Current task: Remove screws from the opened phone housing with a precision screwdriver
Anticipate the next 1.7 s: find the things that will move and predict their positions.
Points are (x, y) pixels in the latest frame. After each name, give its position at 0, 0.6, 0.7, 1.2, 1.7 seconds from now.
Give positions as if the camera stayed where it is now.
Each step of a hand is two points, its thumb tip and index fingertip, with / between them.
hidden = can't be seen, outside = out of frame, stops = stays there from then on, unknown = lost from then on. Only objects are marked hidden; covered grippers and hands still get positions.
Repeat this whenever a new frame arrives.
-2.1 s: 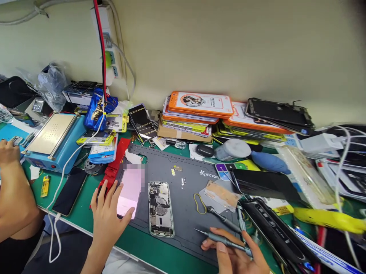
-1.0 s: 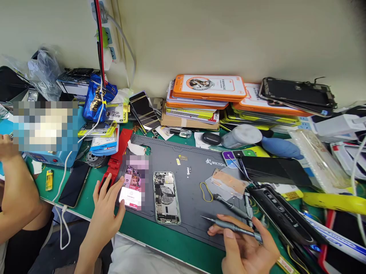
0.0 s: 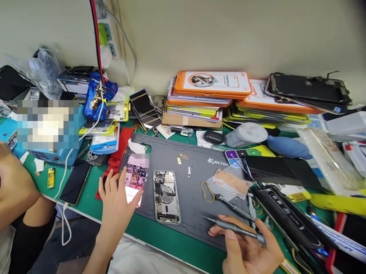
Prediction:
left hand: (139, 188)/(125, 168) (119, 195)/(130, 181) (116, 197)/(128, 184) (116, 198)/(131, 184) (113, 198)/(124, 182)

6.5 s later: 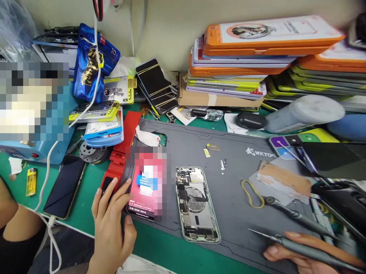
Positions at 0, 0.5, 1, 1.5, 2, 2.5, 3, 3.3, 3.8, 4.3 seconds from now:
grey precision screwdriver: hidden (325, 268) (282, 222) (268, 231) (261, 212) (256, 200) (247, 210) (251, 217) stops
left hand: (124, 214)/(132, 199) (138, 239)/(145, 229) (178, 237)/(162, 218) (141, 207)/(128, 185) (130, 205)/(126, 189) (133, 215)/(131, 198) (119, 208)/(130, 198) (123, 210)/(133, 200) (124, 215)/(137, 202) (126, 212)/(137, 197)

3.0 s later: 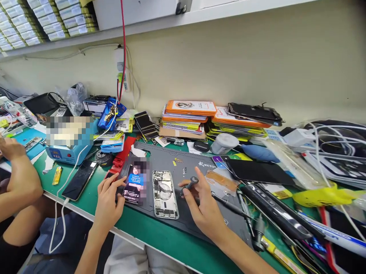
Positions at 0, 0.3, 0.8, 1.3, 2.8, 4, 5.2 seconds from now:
grey precision screwdriver: (189, 186) (190, 189) (189, 188) (189, 188) (192, 189) (167, 188) (165, 191)
left hand: (118, 191)/(126, 185) (121, 193)/(128, 185) (121, 197)/(131, 189) (122, 194)/(131, 185) (127, 191)/(126, 177) (154, 211)/(160, 203) (146, 202)/(132, 185)
right hand: (187, 190)/(195, 168) (187, 194)/(195, 172) (188, 194)/(195, 172) (188, 193)/(195, 171) (190, 195)/(198, 176) (168, 194)/(170, 176) (171, 202)/(160, 183)

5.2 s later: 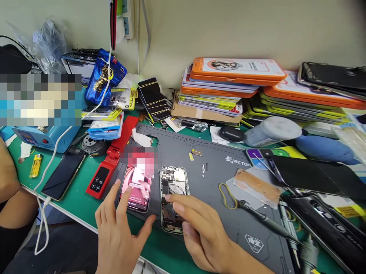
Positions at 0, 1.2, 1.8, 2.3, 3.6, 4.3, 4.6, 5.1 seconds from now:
grey precision screwdriver: (177, 209) (199, 207) (184, 205) (183, 207) (210, 198) (206, 199) (203, 199) (230, 210)
left hand: (145, 208)/(128, 187) (157, 209)/(161, 209) (155, 212)/(158, 216) (158, 211)/(162, 211) (163, 207)/(166, 206) (160, 204)/(162, 207) (160, 203)/(165, 206) (175, 211)/(176, 215)
right hand: (184, 219)/(173, 203) (195, 212)/(214, 194) (185, 210)/(188, 193) (182, 209)/(180, 195) (207, 199)/(225, 177) (204, 201)/(209, 175) (204, 202)/(207, 176) (231, 207)/(255, 182)

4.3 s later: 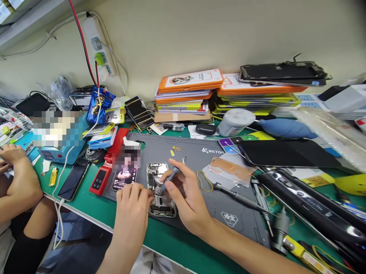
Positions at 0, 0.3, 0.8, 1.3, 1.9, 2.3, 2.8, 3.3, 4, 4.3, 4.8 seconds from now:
grey precision screwdriver: (169, 179) (167, 180) (174, 179) (211, 144) (215, 138) (213, 139) (215, 139) (159, 199) (152, 199) (147, 203) (151, 199)
left hand: (148, 194)/(150, 197) (147, 194)/(151, 195) (159, 198)/(159, 201) (185, 189)/(185, 193) (181, 184)/(182, 187) (183, 185)/(181, 187) (173, 178)/(178, 178) (142, 207)/(148, 207) (144, 208)/(149, 205) (145, 209)/(149, 205) (148, 206)/(151, 204)
right hand: (169, 182)/(169, 162) (169, 182)/(167, 162) (179, 179)/(183, 158) (212, 144)/(231, 119) (220, 134)/(236, 111) (215, 135)/(228, 114) (216, 136)/(231, 112) (162, 202)/(158, 185) (161, 204)/(150, 187) (154, 207)/(137, 200) (161, 207)/(148, 188)

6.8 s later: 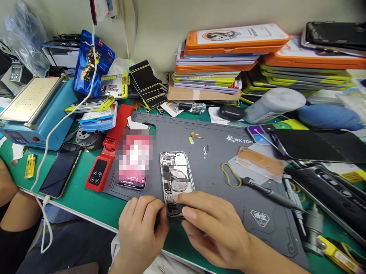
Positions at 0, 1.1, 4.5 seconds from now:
grey precision screwdriver: (182, 209) (205, 202) hidden
right hand: (192, 216)/(176, 214) (204, 203)/(221, 185) unknown

